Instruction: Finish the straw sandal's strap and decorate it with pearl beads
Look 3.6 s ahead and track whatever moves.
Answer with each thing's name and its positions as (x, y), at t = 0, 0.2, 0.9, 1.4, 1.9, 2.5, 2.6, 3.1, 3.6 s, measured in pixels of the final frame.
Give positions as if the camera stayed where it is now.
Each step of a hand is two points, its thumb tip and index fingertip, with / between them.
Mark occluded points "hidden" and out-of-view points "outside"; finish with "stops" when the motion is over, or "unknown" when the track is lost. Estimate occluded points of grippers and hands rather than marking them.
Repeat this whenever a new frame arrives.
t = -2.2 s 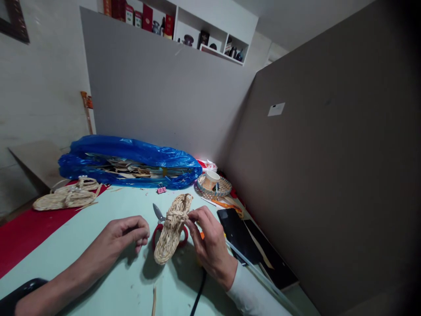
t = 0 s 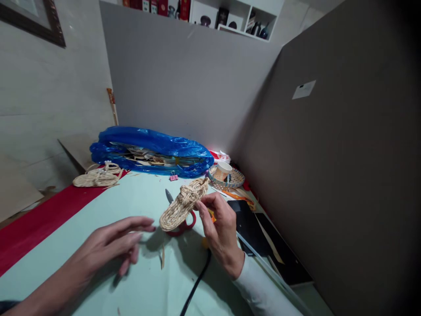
woven straw sandal: (184, 205) (181, 208) (196, 194) (177, 214) (164, 218) (156, 228) (156, 230) (158, 230) (166, 222)
left hand: (151, 226)/(159, 218) (173, 236)/(171, 241) unknown
right hand: (200, 202)/(200, 209) (199, 203)/(198, 210) (211, 190)/(210, 196) (198, 205)/(198, 212) (184, 217)/(181, 221) (180, 219)/(172, 210) (178, 221)/(168, 215) (178, 228)/(170, 225) (179, 221)/(172, 219)

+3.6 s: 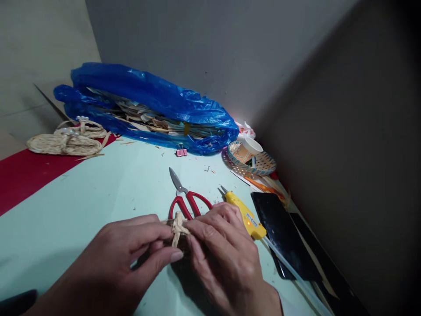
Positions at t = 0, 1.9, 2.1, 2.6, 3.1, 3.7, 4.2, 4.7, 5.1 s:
woven straw sandal: (171, 233) (170, 238) (171, 237) (175, 237) (178, 217) (171, 229) (174, 229) (185, 243) (185, 296)
left hand: (182, 247)/(167, 263) (180, 260)/(177, 293) (178, 256)/(173, 288) (178, 248)/(173, 269) (179, 234)/(180, 232) (176, 244)/(174, 234) (178, 226)/(170, 238) (143, 190)/(143, 183) (165, 199)/(159, 197)
right hand: (194, 237)/(183, 233) (183, 242)/(182, 251) (184, 241)/(184, 254) (196, 251)/(189, 212) (208, 221)/(199, 199) (177, 259)/(186, 208) (189, 243)/(186, 210) (223, 208)/(213, 196) (208, 242)/(210, 204)

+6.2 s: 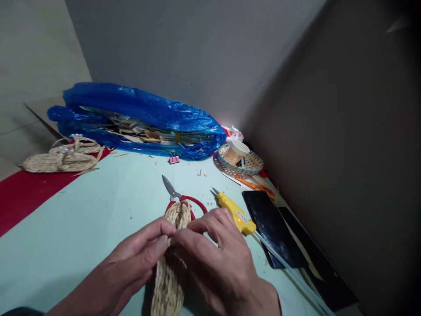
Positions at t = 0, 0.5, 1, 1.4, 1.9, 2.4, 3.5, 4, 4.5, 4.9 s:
woven straw sandal: (171, 262) (175, 250) (171, 253) (170, 256) (177, 264) (167, 270) (151, 295) (151, 301) (141, 306) (146, 309)
left hand: (173, 232)/(176, 235) (176, 256)/(171, 279) (173, 240)/(170, 264) (171, 249)/(163, 275) (180, 268)/(175, 298) (172, 234)/(168, 221) (176, 241)/(164, 257) (174, 247)/(162, 260) (174, 242)/(164, 256) (177, 236)/(169, 250)
right hand: (185, 250)/(172, 237) (187, 253)/(181, 253) (185, 252)/(190, 235) (182, 252)/(191, 242) (197, 226)/(192, 216) (192, 230)/(191, 234) (184, 248)/(176, 254) (184, 259)/(173, 274) (182, 255)/(174, 268) (181, 245)/(181, 245)

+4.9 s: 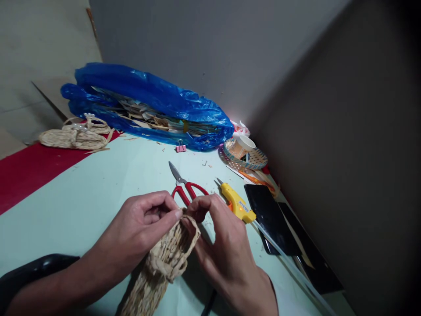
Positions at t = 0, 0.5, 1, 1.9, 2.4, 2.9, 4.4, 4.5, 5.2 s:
woven straw sandal: (158, 268) (156, 271) (151, 249) (156, 249) (149, 242) (144, 237) (140, 231) (139, 233) (139, 238)
red-handled scissors: (184, 184) (184, 184) (184, 184) (184, 184) (184, 184) (184, 184) hidden hidden (190, 225)
left hand: (186, 212)/(178, 225) (185, 216)/(177, 223) (183, 203)/(174, 210) (186, 210)/(180, 217) unknown
right hand: (189, 220)/(190, 220) (192, 227)/(179, 238) (172, 225)/(172, 219) (207, 203)/(192, 197) (250, 204)/(243, 208) (217, 211)/(204, 211) unknown

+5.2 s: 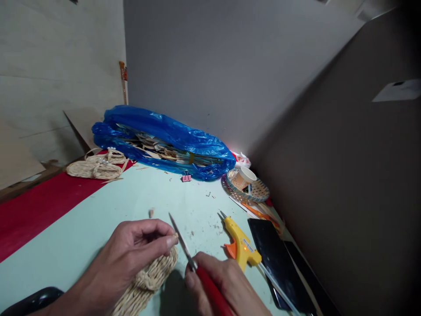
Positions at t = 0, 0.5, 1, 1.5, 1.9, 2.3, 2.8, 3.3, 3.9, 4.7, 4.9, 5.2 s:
woven straw sandal: (147, 281) (133, 289) (132, 296) (140, 298) (140, 306) (144, 296) (146, 292) (145, 287) (147, 284) (146, 253) (147, 267) (148, 280)
red-handled scissors: (195, 267) (185, 214) (188, 216) stops
left hand: (180, 233)/(176, 244) (175, 222)/(173, 220) (177, 236)/(182, 225) (160, 245)/(162, 245) (153, 257)/(155, 258) (165, 258)/(159, 252) (176, 249)/(174, 254) (177, 250)/(171, 244) (175, 245)/(169, 239) (165, 211)/(156, 211) (171, 220)/(164, 221) (180, 229)/(171, 229)
right hand: (179, 277)/(204, 294) (193, 227)/(189, 228) (182, 247)/(175, 254) (180, 248)/(172, 257) (177, 251)/(169, 258) (176, 256)/(168, 261) (176, 254)/(171, 256) (184, 249)/(173, 248) (178, 246)/(172, 245) (180, 249)/(170, 237) (178, 251)/(169, 225) (177, 249)/(162, 251)

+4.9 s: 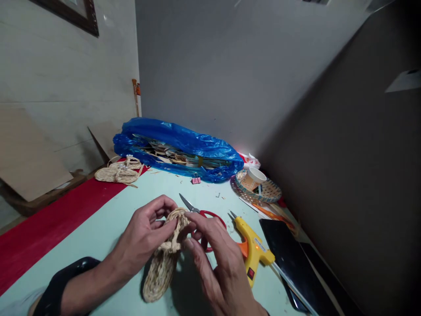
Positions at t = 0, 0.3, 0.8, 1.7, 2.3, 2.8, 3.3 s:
woven straw sandal: (165, 255) (167, 265) (166, 267) (154, 264) (161, 262) (170, 261) (170, 260)
left hand: (184, 215)/(178, 217) (192, 223)/(184, 224) (189, 226)/(184, 224) (181, 230)/(178, 221) (189, 229)/(186, 223) (187, 232)/(186, 224) (185, 228)/(183, 211)
right hand: (191, 243)/(183, 218) (190, 240)/(177, 241) (193, 243)/(183, 237) (177, 266)/(178, 238) (201, 236)/(197, 228) (210, 233)/(204, 230) (242, 262)/(249, 266)

